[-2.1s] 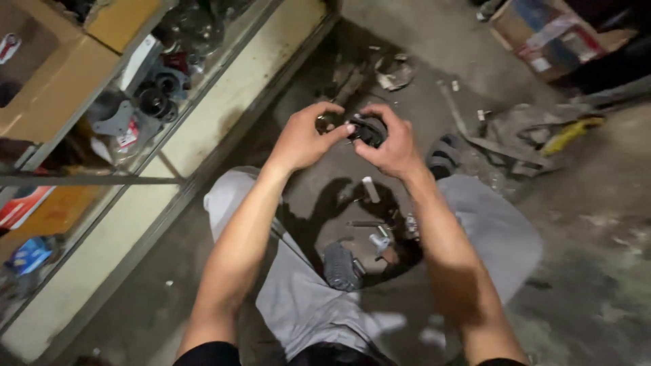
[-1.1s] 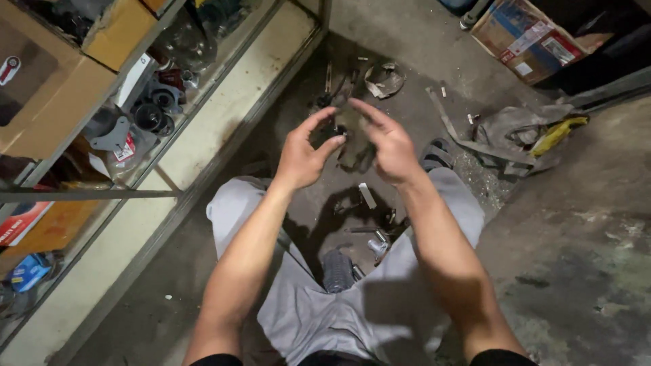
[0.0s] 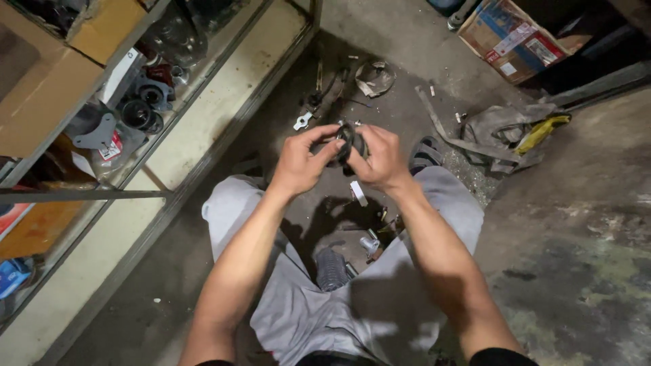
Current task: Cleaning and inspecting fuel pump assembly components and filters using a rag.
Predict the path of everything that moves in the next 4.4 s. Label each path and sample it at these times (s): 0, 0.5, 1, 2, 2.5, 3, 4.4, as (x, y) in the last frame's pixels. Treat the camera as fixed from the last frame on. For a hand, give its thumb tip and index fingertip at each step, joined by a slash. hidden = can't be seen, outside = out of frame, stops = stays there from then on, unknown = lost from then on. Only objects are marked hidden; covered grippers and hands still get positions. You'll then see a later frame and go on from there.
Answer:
olive and dark gray rag: (352, 142) (352, 148) (353, 142) (356, 131) (366, 127) (356, 147) (341, 144)
small metal cylinder with black flange: (335, 142) (336, 144) (338, 138) (331, 140) (327, 132) (335, 145) (324, 146)
left hand: (339, 144)/(336, 128) (339, 141)/(336, 136) (336, 142)/(334, 130) (346, 148)/(331, 126) (328, 139)/(312, 124) (332, 158)/(330, 139) (330, 151)/(323, 135)
right hand: (344, 146)/(351, 134) (342, 156)/(348, 135) (357, 144)/(359, 136) (356, 129)/(357, 131) (367, 127)/(371, 117) (347, 146)/(346, 127) (332, 143)/(334, 123)

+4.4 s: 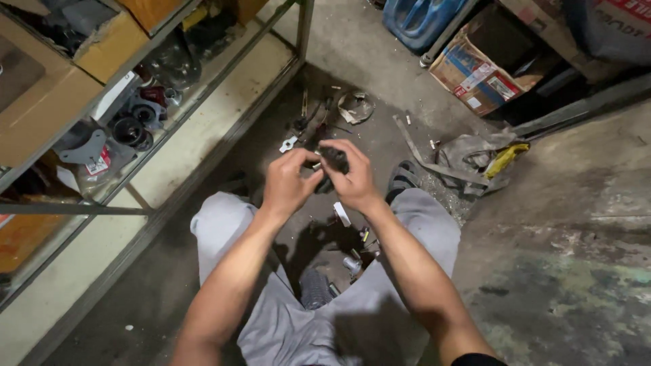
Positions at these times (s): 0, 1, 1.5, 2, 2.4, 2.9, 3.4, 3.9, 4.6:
olive and dark gray rag: (333, 163) (351, 153) (351, 155) (357, 155) (347, 156) (357, 159) (342, 160) (347, 176) (341, 184)
small metal cylinder with black flange: (316, 165) (328, 153) (328, 157) (331, 152) (330, 150) (334, 155) (326, 149) (333, 171) (329, 174)
left hand: (323, 169)/(316, 154) (328, 163)/(326, 163) (322, 154)/(319, 155) (324, 154)/(314, 155) (332, 163)/(322, 164) (339, 171)/(327, 158) (333, 161)/(314, 155) (342, 176)/(329, 152) (335, 172)/(315, 173)
right hand: (324, 162)/(326, 143) (337, 155)/(335, 142) (337, 155)/(336, 143) (396, 127)/(371, 119) (347, 155)/(343, 140) (362, 142)/(356, 141) (340, 165)/(340, 137) (333, 179)/(341, 167) (334, 186)/(346, 177)

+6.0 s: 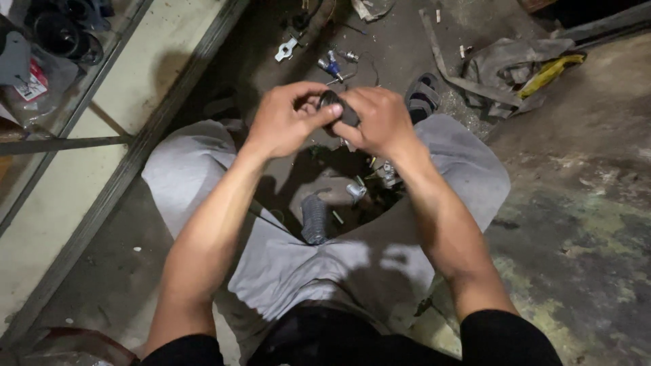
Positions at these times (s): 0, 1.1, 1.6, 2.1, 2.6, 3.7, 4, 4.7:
olive and dark gray rag: (348, 114) (333, 114) (339, 103) (334, 131) (335, 142) (342, 133) (344, 133) (349, 112)
small metal cylinder with black flange: (330, 103) (330, 97) (323, 93) (320, 104) (316, 118) (324, 119) (325, 120) (327, 107)
left hand: (337, 113)/(326, 97) (321, 94)/(325, 88) (322, 99)/(325, 95) (317, 120)/(315, 96) (315, 128)/(314, 109) (326, 128)/(326, 116) (318, 120)/(323, 136) (336, 117)/(328, 102)
right hand: (338, 124)/(347, 106) (350, 93)/(342, 86) (341, 103)/(339, 78) (337, 124)/(327, 115) (334, 144)/(324, 127) (345, 136)/(340, 125) (350, 140)/(342, 120) (346, 110)/(344, 88)

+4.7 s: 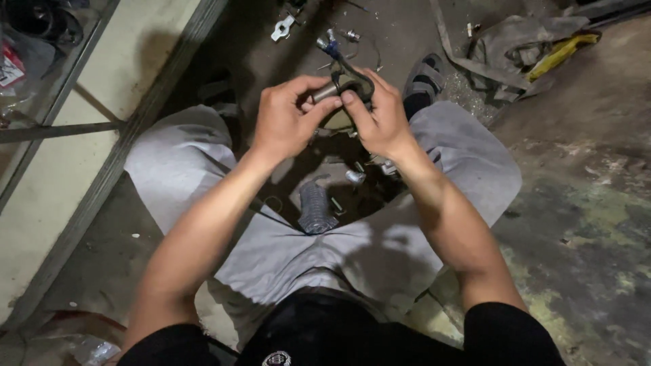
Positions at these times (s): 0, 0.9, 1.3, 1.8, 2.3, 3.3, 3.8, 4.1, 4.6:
olive and dark gray rag: (350, 98) (347, 102) (352, 95) (365, 92) (372, 103) (356, 100) (362, 93) (401, 78) (356, 116)
small metal cylinder with black flange: (327, 91) (335, 86) (339, 89) (341, 98) (346, 99) (349, 85) (347, 96) (339, 78) (343, 92)
left hand: (336, 103)/(327, 86) (334, 103)/(337, 79) (342, 106)/(345, 79) (356, 103)/(349, 92) (354, 112)/(350, 100) (348, 103)/(343, 74) (348, 123)/(340, 104) (337, 100)/(331, 84) (341, 123)/(334, 104)
right hand: (347, 95)/(345, 71) (352, 93)/(348, 77) (364, 74)/(352, 76) (369, 71)/(363, 70) (390, 63)/(377, 76) (381, 79)/(346, 57) (385, 70)/(358, 76) (449, 51)/(395, 35) (358, 96)/(338, 99)

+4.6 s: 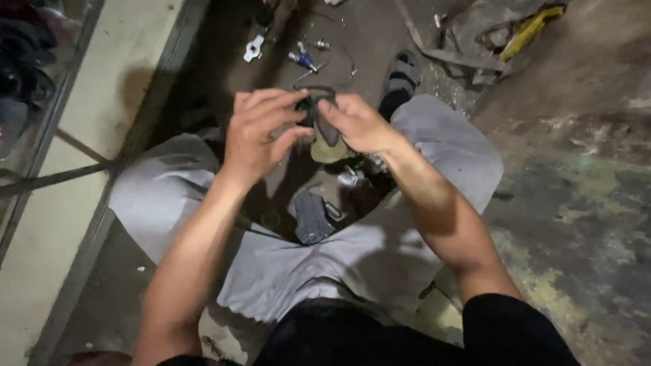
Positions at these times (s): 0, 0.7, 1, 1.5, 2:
olive and dark gray rag: (328, 127) (334, 146) (322, 145) (315, 137) (333, 124)
small metal cylinder with black flange: (306, 108) (314, 133) (310, 126) (303, 132) (307, 122)
left hand: (310, 137)/(300, 120) (309, 152)/(308, 121) (315, 136)/(306, 121) (310, 139)/(304, 121) (296, 111)/(303, 105)
right hand: (325, 108)/(308, 113) (323, 146)/(321, 142) (319, 150)/(319, 129) (309, 154)/(321, 137) (315, 141)/(326, 125)

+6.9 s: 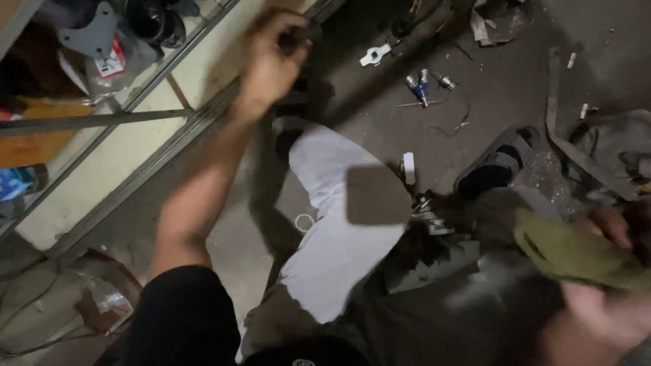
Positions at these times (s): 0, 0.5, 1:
olive and dark gray rag: (580, 254) (552, 179) (557, 157)
right hand: (636, 239)/(620, 216) (614, 162)/(599, 145) (600, 149)/(613, 124)

